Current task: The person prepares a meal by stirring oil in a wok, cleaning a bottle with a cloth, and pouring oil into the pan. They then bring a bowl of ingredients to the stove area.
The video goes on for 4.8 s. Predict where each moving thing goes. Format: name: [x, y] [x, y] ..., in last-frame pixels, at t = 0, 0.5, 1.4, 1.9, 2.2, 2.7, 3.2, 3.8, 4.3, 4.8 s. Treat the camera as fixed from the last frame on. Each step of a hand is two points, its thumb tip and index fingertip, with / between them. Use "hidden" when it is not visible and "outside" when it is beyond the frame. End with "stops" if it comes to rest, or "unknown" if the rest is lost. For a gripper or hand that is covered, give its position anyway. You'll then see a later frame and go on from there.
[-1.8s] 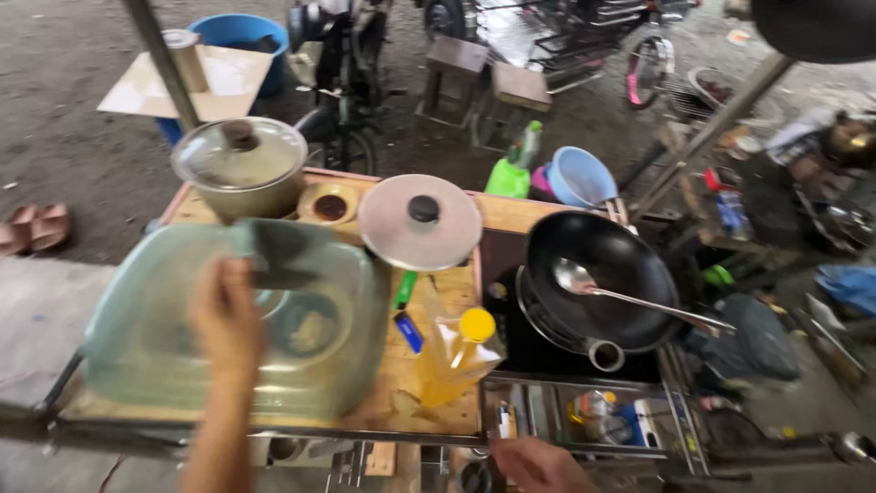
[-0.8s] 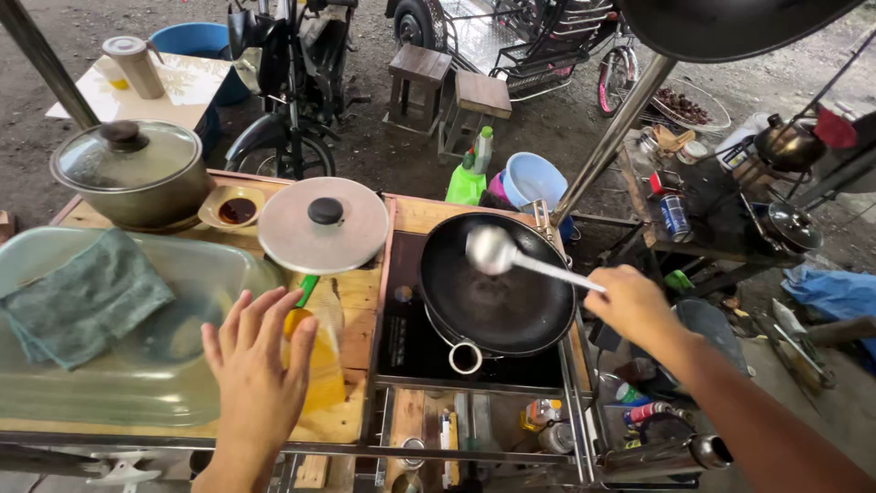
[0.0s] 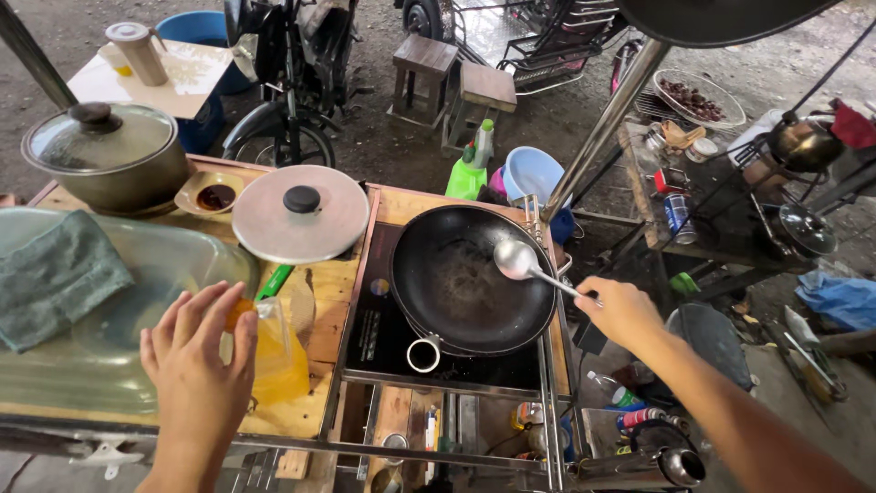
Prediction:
long steel cooking spoon: [542, 275] [507, 271] [527, 266] [524, 277] [506, 258] [550, 247] [361, 250] [334, 240] [332, 246] [324, 232]
clear bottle of yellow cooking oil: [275, 356] [275, 356] [277, 354] [296, 337] [303, 330] [294, 324] [289, 327] [299, 351] [302, 342] [293, 321]
yellow oil bottle cap: [242, 314] [235, 316] [258, 304] [281, 281] [285, 276] [273, 271] [276, 280] hidden hidden [164, 292]
left hand: [253, 316]/[239, 286] [251, 319]/[239, 292] [289, 314]/[267, 285] [305, 296]/[296, 267] [310, 294]/[302, 264] [287, 291]/[289, 266] [289, 275]/[279, 269] [331, 284]/[314, 279] [317, 278]/[309, 258] [188, 300]/[157, 283]
right hand: [579, 301]/[582, 292] [548, 286]/[547, 285] [574, 314]/[579, 296] [553, 321]/[555, 305] [541, 311]/[546, 286] [559, 336]/[575, 313] [313, 356]/[374, 288] [280, 340]/[333, 276] [274, 336]/[328, 276] [274, 338]/[340, 257]

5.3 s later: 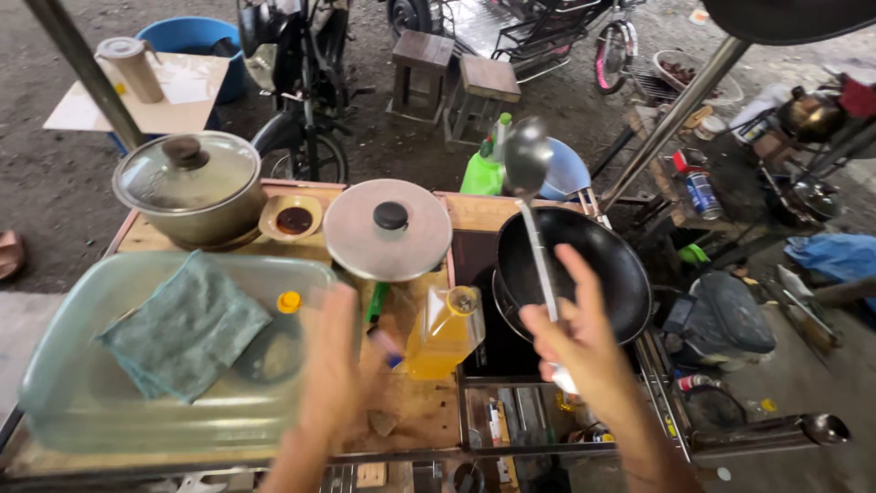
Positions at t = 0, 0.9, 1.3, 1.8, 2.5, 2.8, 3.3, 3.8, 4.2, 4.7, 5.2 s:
long steel cooking spoon: [534, 240] [660, 300] [649, 279] [655, 279] [659, 288] [655, 291] [652, 293] [654, 289] [647, 291] [646, 293] [654, 260]
clear bottle of yellow cooking oil: [443, 336] [484, 300] [483, 274] [481, 257] [479, 248] [478, 248] [476, 246] [493, 244] [480, 251] [476, 258] [485, 252]
left hand: [389, 346]/[341, 293] [480, 336]/[458, 278] [485, 297]/[484, 238] [477, 282]/[481, 224] [467, 270]/[483, 210] [467, 269]/[482, 211] [467, 268]/[479, 209] [487, 276]/[479, 205] [474, 279]/[480, 215] [471, 283]/[482, 217] [482, 287]/[473, 219]
right hand: [529, 319]/[561, 256] [671, 364]/[680, 346] [679, 346]/[670, 316] [685, 343]/[675, 312] [689, 346]/[676, 319] [683, 347]/[672, 320] [680, 349]/[671, 321] [683, 351]/[672, 321] [677, 352]/[667, 322] [677, 353]/[665, 323] [696, 323]/[691, 295]

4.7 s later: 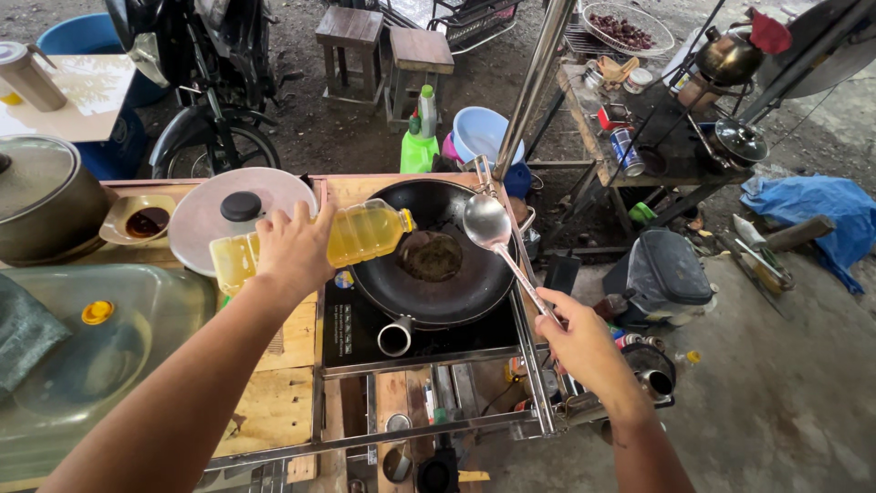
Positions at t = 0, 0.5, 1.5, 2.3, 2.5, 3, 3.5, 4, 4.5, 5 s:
long steel cooking spoon: [511, 262] [499, 227] [487, 263] [536, 183] [507, 188] [533, 225] [474, 244] [286, 252] [267, 260] [263, 254]
clear bottle of yellow cooking oil: [318, 242] [330, 235] [249, 281] [264, 356] [266, 351] [254, 361] [254, 361] [254, 361] [258, 370] [270, 371]
yellow oil bottle cap: [97, 312] [97, 312] [97, 312] [97, 312] [97, 312] [97, 312] [122, 307] [171, 297] [198, 331] [221, 333]
left hand: [329, 270]/[331, 197] [341, 273]/[325, 200] [295, 314]/[228, 269] [315, 364]/[238, 358] [317, 357]/[239, 350] [179, 358]/[151, 329] [145, 315]/[140, 285] [226, 310]/[224, 279] [233, 345]/[231, 320] [253, 326]/[254, 320]
right hand: [538, 322]/[535, 291] [542, 290]/[540, 261] [533, 318]/[535, 289] [532, 283]/[549, 253] [516, 285]/[534, 254] [545, 301]/[556, 280] [485, 311]/[495, 280] [272, 319]/[271, 309] [254, 326]/[255, 319] [251, 331]/[255, 320]

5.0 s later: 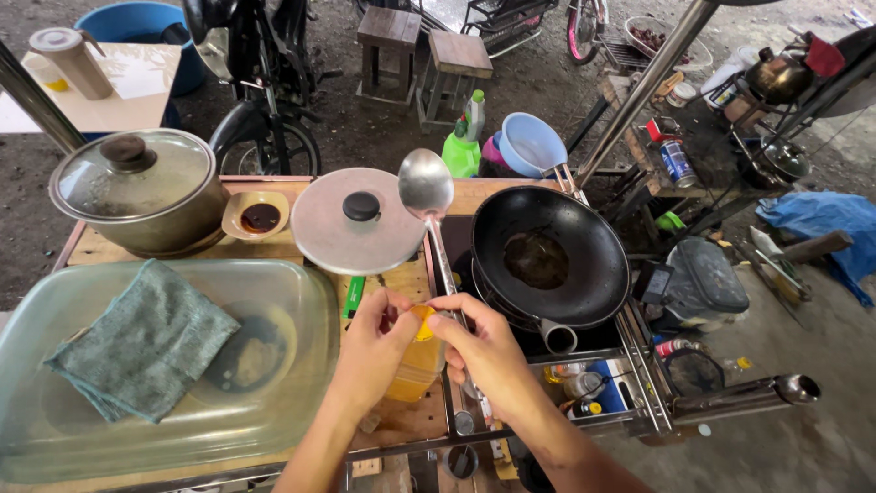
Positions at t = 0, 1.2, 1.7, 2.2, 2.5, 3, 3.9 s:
long steel cooking spoon: [438, 249] [713, 277] outside outside outside [787, 251] [708, 256]
clear bottle of yellow cooking oil: [416, 363] [636, 456] outside [765, 411] [733, 365] [634, 344] [583, 352]
yellow oil bottle cap: [420, 323] [707, 476] outside [798, 407] [756, 352] [643, 333] [587, 344]
left hand: [412, 319]/[407, 313] [675, 476]/[658, 416] outside [792, 425]/[779, 398] [752, 362]/[740, 345] [646, 338]/[633, 326] [589, 348]/[579, 335]
right hand: [433, 323]/[425, 313] [764, 390]/[739, 324] outside outside outside [823, 297]/[798, 277] [733, 290]/[715, 275]

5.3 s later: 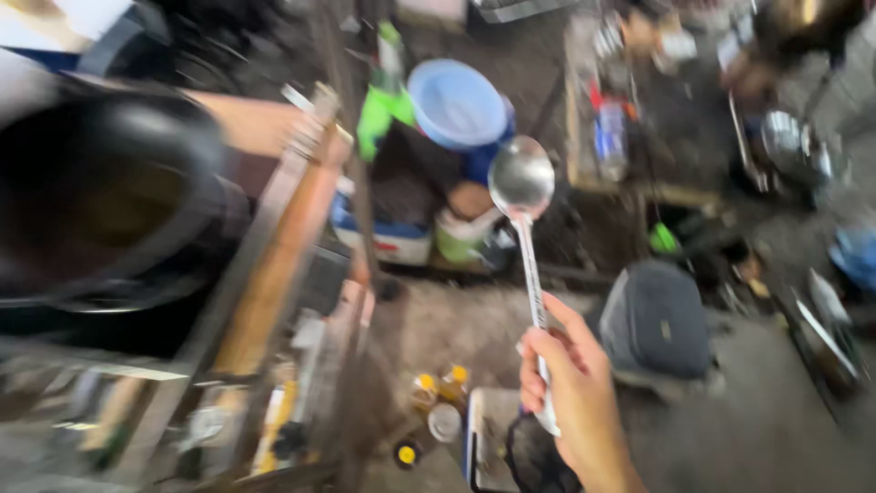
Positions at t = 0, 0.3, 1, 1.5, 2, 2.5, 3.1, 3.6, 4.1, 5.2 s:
long steel cooking spoon: [528, 260] [419, 198] [8, 160] [60, 158] [181, 201] [467, 330] [507, 336] [521, 352] [161, 245] outside
dark sauce bottle with yellow cap: [408, 452] [408, 452] [408, 452] [408, 452] [408, 452] [408, 452] [427, 463] [430, 471] outside outside
left hand: outside/[403, 463] outside outside outside outside [411, 464]/[405, 444] [431, 474]/[426, 447] [440, 481]/[431, 460] outside outside
right hand: [538, 340]/[538, 299] [445, 300]/[447, 246] [44, 282]/[79, 224] [81, 271]/[123, 215] [218, 305]/[239, 256] [488, 444]/[518, 365] [530, 408]/[548, 355] [546, 454]/[576, 380] [246, 445]/[304, 282] outside

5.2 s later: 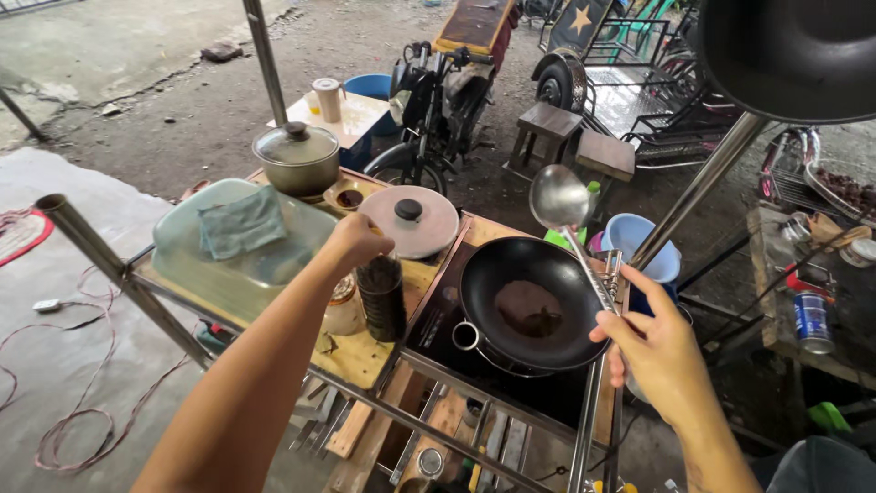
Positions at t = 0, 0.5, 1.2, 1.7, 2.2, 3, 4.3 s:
long steel cooking spoon: [580, 251] [570, 240] [510, 297] outside hidden outside outside
dark sauce bottle with yellow cap: [382, 294] [388, 269] [385, 230] hidden hidden hidden hidden
left hand: [390, 242]/[378, 244] [403, 221]/[386, 205] [390, 248]/[361, 220] outside unknown
right hand: [602, 318]/[618, 270] [589, 305]/[609, 260] [531, 387]/[524, 354] outside unknown

